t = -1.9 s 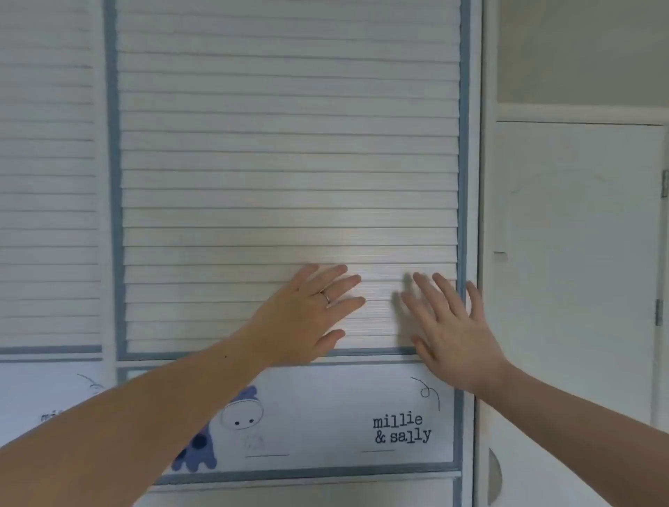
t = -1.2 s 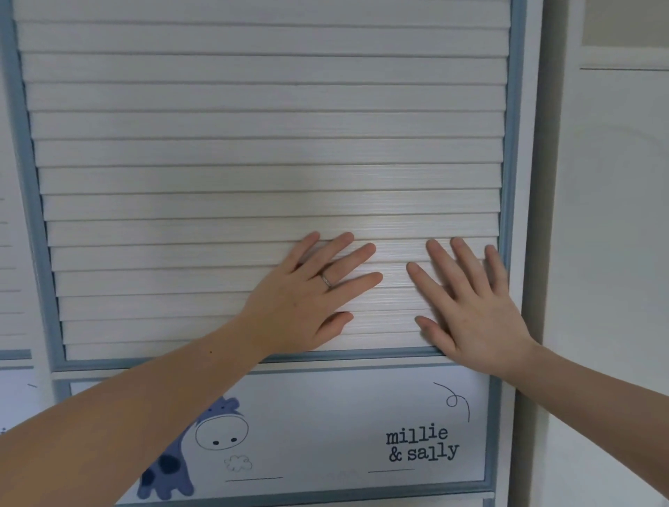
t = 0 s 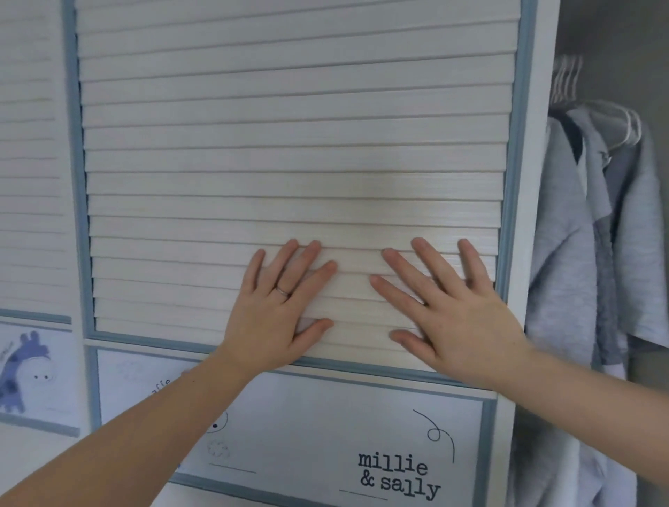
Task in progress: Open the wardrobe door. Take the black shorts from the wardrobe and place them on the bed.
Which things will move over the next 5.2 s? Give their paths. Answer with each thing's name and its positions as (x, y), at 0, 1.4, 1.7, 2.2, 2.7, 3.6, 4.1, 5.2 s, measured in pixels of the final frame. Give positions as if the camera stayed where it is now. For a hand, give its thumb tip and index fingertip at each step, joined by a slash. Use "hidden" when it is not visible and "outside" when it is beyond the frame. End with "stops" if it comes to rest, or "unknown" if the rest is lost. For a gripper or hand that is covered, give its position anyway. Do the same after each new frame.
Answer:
white slatted sliding wardrobe door: (293, 298) (106, 279) (84, 275) (81, 280) (70, 258) (70, 258) hidden hidden
black shorts on a wire hanger: hidden (295, 271) (295, 271) (295, 271) (295, 271) (295, 271) (402, 195) (357, 198)
left hand: (328, 309)/(326, 257) (114, 284)/(76, 260) (88, 282)/(53, 261) (90, 281)/(56, 259) (208, 192)/(200, 150) (456, 174)/(442, 163) (453, 173)/(443, 163) (437, 136)/(417, 111)
right hand: (394, 321)/(383, 267) (160, 305)/(141, 252) (130, 302)/(109, 250) (133, 302)/(115, 252) (290, 212)/(265, 184) (478, 127)/(478, 94) (490, 114)/(487, 112) (493, 72)/(500, 79)

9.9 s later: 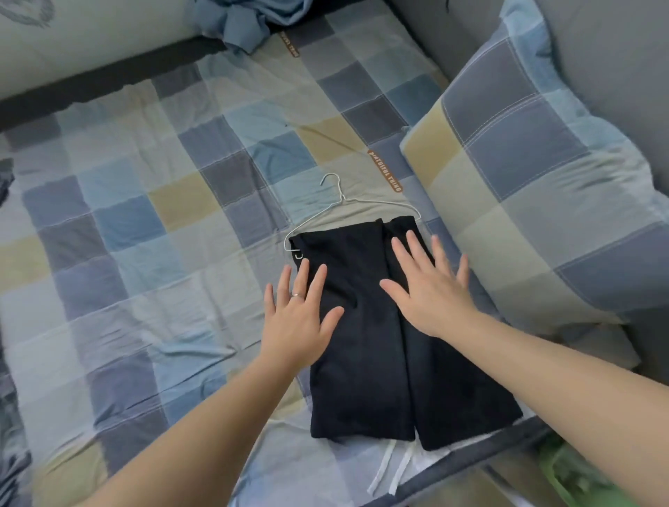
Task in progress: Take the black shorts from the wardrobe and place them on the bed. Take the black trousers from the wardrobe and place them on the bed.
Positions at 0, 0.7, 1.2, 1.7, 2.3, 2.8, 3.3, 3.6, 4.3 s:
left hand: (337, 305)/(320, 265) outside unknown
right hand: (385, 277)/(398, 236) outside unknown

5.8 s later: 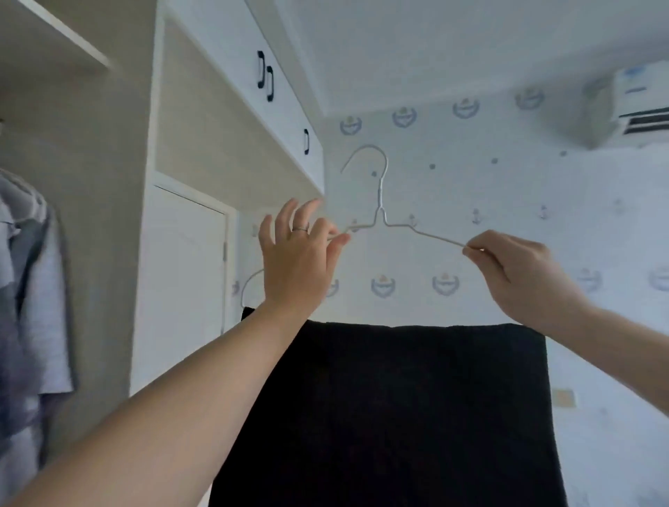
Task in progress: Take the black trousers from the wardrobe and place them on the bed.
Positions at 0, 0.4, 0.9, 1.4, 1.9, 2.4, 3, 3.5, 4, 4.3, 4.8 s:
black trousers on a wire hanger: (392, 423) outside outside hidden hidden hidden hidden hidden hidden hidden hidden
left hand: (341, 234)/(330, 241) (570, 328)/(552, 328) outside unknown
right hand: (473, 249)/(469, 256) outside outside unknown

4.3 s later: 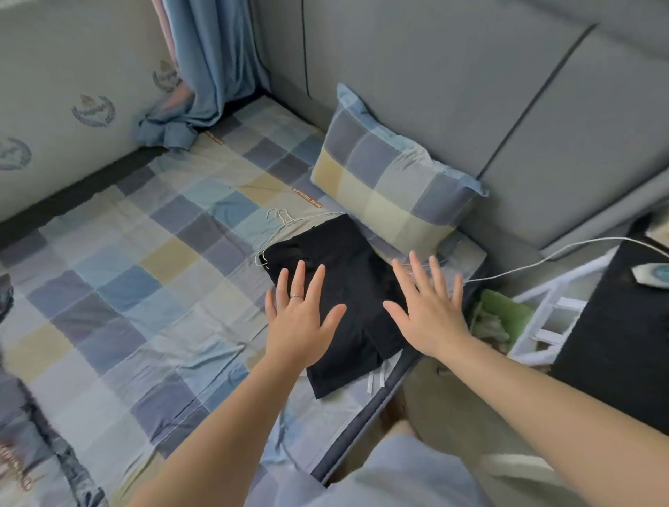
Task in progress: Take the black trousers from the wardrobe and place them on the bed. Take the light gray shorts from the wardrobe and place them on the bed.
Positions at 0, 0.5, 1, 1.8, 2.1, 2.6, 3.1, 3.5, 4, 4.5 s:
left hand: (340, 301)/(321, 265) (507, 393)/(505, 330) outside unknown
right hand: (386, 299)/(398, 260) (583, 432)/(632, 385) outside unknown

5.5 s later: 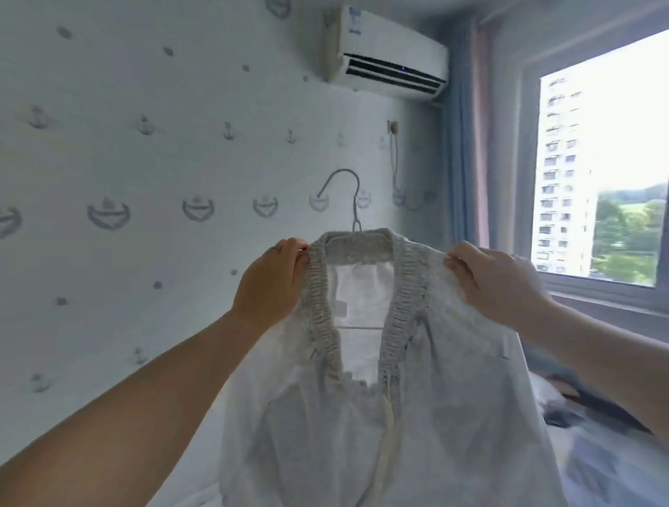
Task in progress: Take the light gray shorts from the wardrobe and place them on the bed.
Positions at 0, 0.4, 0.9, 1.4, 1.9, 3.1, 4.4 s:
light gray shorts on a wire hanger: (376, 397) (455, 454) outside outside outside outside hidden
left hand: (303, 250)/(303, 251) (422, 345)/(426, 342) (462, 431)/(467, 428) (516, 486)/(519, 487) outside outside unknown
right hand: (450, 258)/(454, 263) (555, 384)/(562, 390) (583, 506)/outside outside outside outside unknown

